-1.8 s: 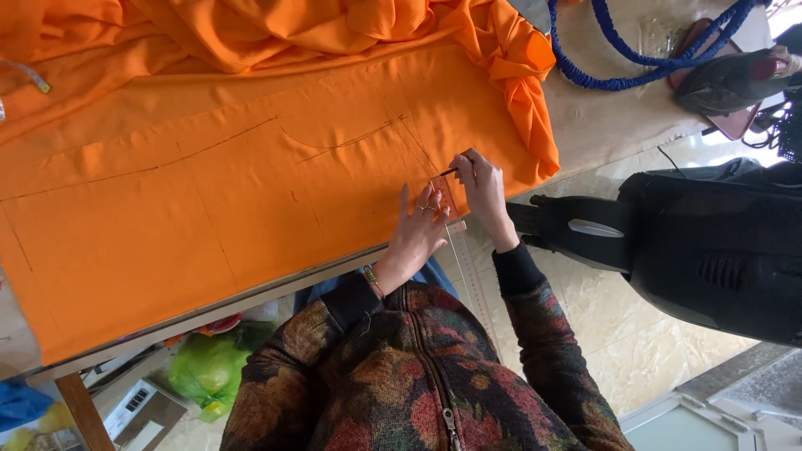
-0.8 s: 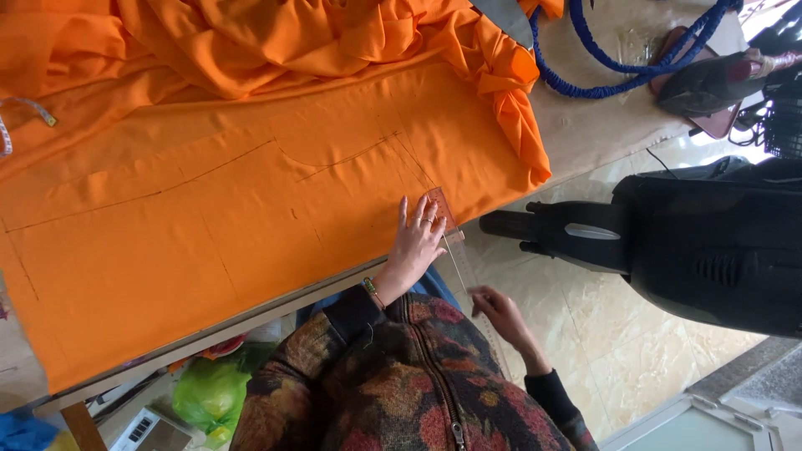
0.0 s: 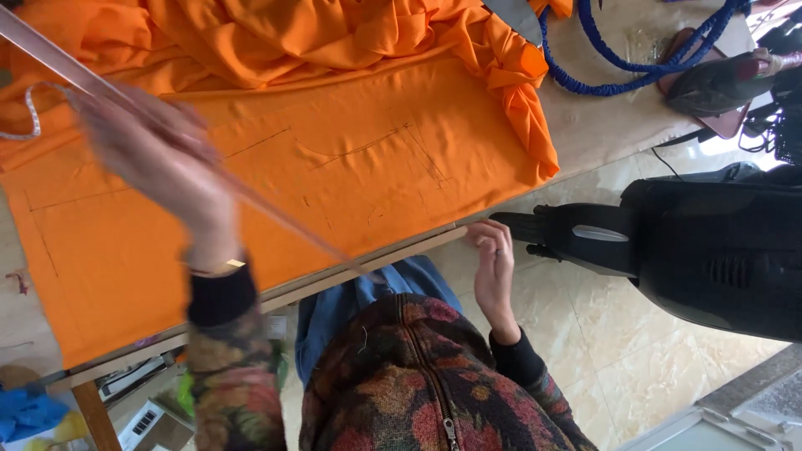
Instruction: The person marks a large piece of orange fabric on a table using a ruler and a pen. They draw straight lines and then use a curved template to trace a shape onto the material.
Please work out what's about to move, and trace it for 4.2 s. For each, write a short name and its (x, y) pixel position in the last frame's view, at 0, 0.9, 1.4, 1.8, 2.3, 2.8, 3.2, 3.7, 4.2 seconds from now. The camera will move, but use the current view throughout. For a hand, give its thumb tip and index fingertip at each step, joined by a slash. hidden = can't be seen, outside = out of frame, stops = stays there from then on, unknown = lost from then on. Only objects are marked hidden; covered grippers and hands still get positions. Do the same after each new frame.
long clear plastic ruler: (204, 160) (391, 214) (390, 214) (389, 215) (390, 215) (371, 107) (420, 167) (430, 189) (432, 196)
thin dark marking pen: (475, 240) (466, 190) (454, 195) (459, 189) (447, 195) hidden hidden hidden hidden
left hand: (121, 114)/(165, 125) (396, 218)/(407, 197) (396, 216)/(408, 196) (393, 215)/(405, 197) (397, 216)/(406, 197) (371, 18)/(378, 21) (431, 176)/(412, 159) (443, 206)/(429, 173) (443, 208)/(429, 173)
right hand: (489, 239)/(468, 227) (477, 197)/(467, 188) (449, 201)/(446, 194) (461, 188)/(454, 190) (452, 199)/(442, 205) (487, 232)/(488, 202) (467, 272)/(459, 269) (467, 282)/(460, 279) (475, 276)/(469, 270)

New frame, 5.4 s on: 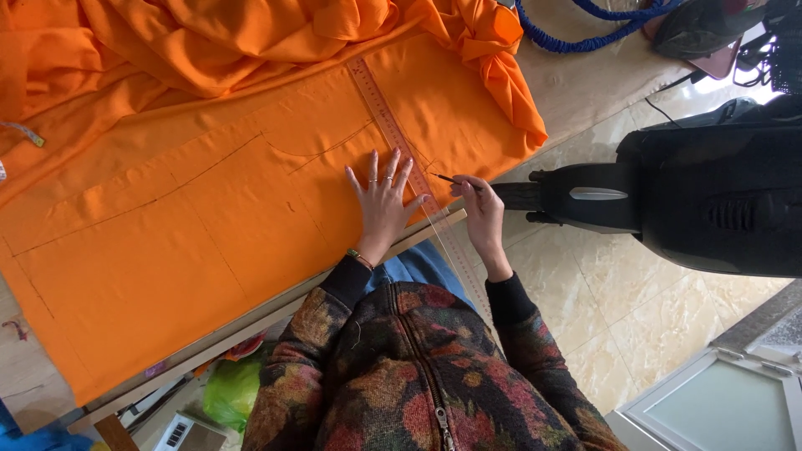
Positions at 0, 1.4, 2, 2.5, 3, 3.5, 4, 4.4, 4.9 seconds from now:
long clear plastic ruler: (420, 188) (426, 200) (428, 202) (487, 104) (508, 55) stops
thin dark marking pen: (457, 182) (454, 186) hidden hidden hidden (459, 154) stops
left hand: (430, 194)/(410, 160) (429, 195)/(409, 163) (426, 193)/(410, 161) (431, 208)/(422, 193) (442, 219)/(431, 198) (447, 219)/(436, 190) stops
right hand: (465, 183)/(456, 176) (458, 179)/(449, 182) (477, 231)/(469, 232) (515, 152)/(517, 154) (533, 63)/(522, 61) (444, 152)/(450, 161) (437, 159)/(444, 166) (439, 154)/(444, 161) (441, 153)/(446, 160)

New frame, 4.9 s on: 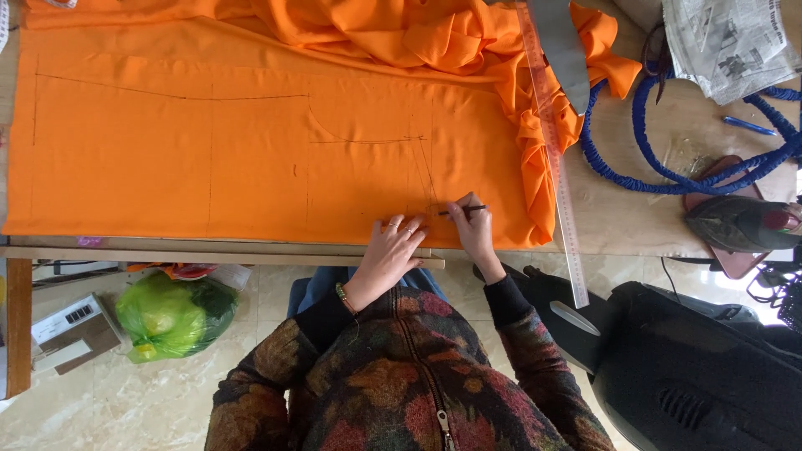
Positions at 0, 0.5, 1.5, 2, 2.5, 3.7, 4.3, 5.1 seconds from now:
long clear plastic ruler: (553, 153) (553, 153) (553, 153) (553, 153) (553, 153) (553, 153) (545, 119) (368, 123)
thin dark marking pen: (462, 210) (459, 213) (467, 209) (468, 209) (458, 216) (561, 226) hidden hidden
left hand: (418, 260)/(425, 234) (419, 259)/(431, 226) (417, 259)/(429, 228) (416, 258)/(429, 227) (415, 259)/(428, 228) (418, 263)/(431, 228) (433, 263)/(439, 243) (351, 209)/(345, 204)
right hand: (450, 200)/(451, 209) (445, 203)/(448, 212) (456, 200)/(455, 209) (458, 199)/(456, 209) (444, 205)/(448, 216) (559, 228)/(547, 221) (551, 237)/(572, 233) (480, 197)/(480, 209)

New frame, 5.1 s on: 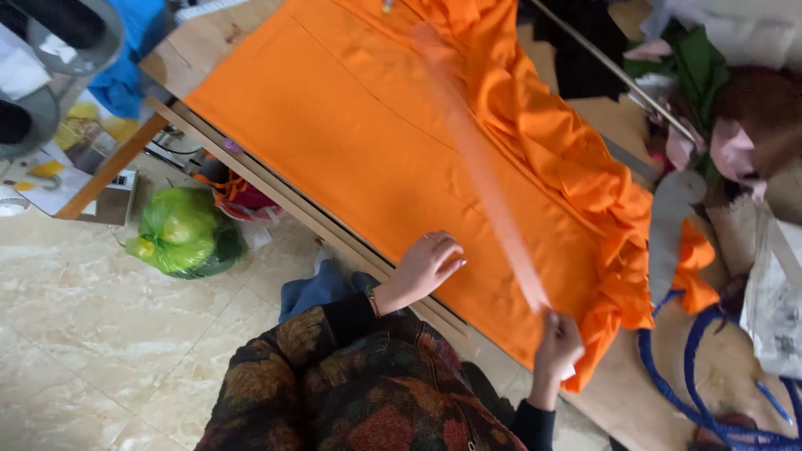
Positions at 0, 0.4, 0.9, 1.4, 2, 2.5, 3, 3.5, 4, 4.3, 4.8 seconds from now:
long clear plastic ruler: (491, 200) (370, 149) outside (227, 58) (226, 56) (228, 56) (229, 63) (228, 66) (232, 65) (214, 46) outside
thin dark marking pen: hidden (429, 222) (341, 113) (306, 17) (298, 12) (293, 8) (254, 51) outside (231, 56) (303, 86) (350, 122)
left hand: (464, 260)/(459, 253) (324, 114)/(336, 107) (154, 16)/(169, 31) (187, 83)/(194, 71) (189, 79)/(196, 71) (186, 76)/(196, 67) (195, 86)/(200, 77) (193, 89)/(200, 72) (198, 92)/(202, 76) (185, 71)/(186, 53) outside
right hand: (553, 316)/(546, 325) (404, 218)/(417, 207) (364, 103)/(341, 103) (308, 13)/(305, 12) (296, 5)/(297, 5) (292, 3)/(295, 2) (248, 47)/(249, 44) outside (233, 51)/(224, 59) (309, 77)/(292, 87) (320, 125)/(347, 83)

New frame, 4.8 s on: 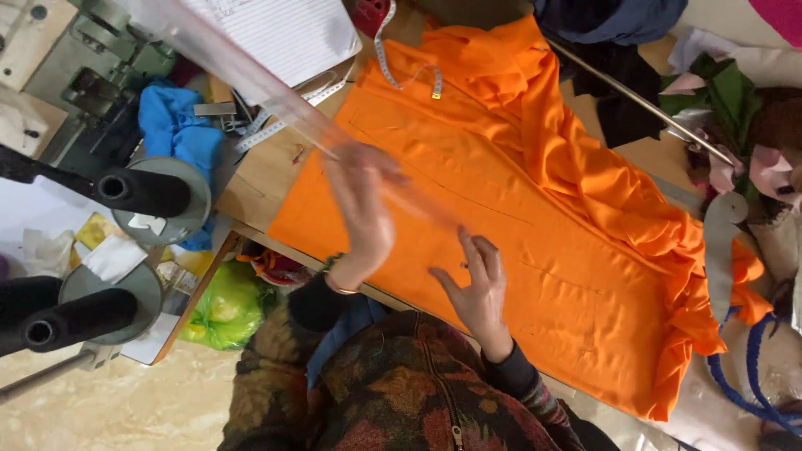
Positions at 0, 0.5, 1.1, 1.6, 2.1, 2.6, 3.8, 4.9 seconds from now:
long clear plastic ruler: (328, 138) (456, 228) (479, 222) stops
thin dark marking pen: (470, 264) (536, 277) (546, 268) (548, 266) (470, 176) (451, 169) (460, 171) (470, 170)
left hand: (365, 165)/(369, 163) (460, 226)/(459, 230) (408, 183)/(384, 158) (406, 181)/(382, 157) (426, 202)/(415, 184) (442, 228)/(435, 200) (457, 244)/(442, 200) (454, 247)/(442, 201)
right hand: (435, 265)/(463, 230) (510, 275)/(523, 255) (526, 266)/(536, 250) (525, 263)/(537, 245) (488, 170)/(464, 171) (442, 162)/(444, 173) (451, 164)/(453, 176) (463, 163)/(459, 172)

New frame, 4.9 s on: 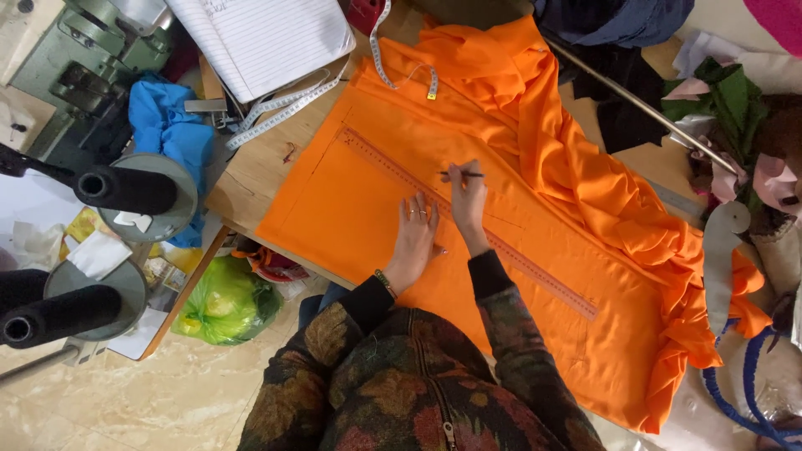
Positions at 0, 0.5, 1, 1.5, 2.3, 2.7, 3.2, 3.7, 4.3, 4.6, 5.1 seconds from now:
long clear plastic ruler: (467, 222) (465, 218) (477, 232) (368, 159) (406, 270) (405, 273) (407, 275) (408, 279) (393, 171) (433, 204) (555, 164)
thin dark marking pen: (462, 174) (526, 244) (528, 260) (503, 233) (461, 189) (457, 190) (455, 191) (464, 198) (470, 294) (510, 258) hidden
left hand: (445, 251)/(435, 204) (447, 246)/(435, 203) (435, 213)/(416, 196) (357, 146)/(312, 116) (417, 232)/(414, 209) (412, 234)/(411, 211) (415, 233)/(413, 210) (417, 235)/(414, 212) (384, 163)/(385, 157) (417, 213)/(413, 209) (439, 271)/(445, 267)
right hand: (456, 166)/(452, 176) (496, 259)/(513, 245) (507, 261)/(512, 260) (475, 260)/(457, 254) (458, 187)/(450, 186) (453, 188)/(446, 188) (449, 190)/(444, 193) (461, 196)/(454, 199) (442, 306)/(453, 262) (493, 258)/(498, 236) (580, 203)/(596, 184)

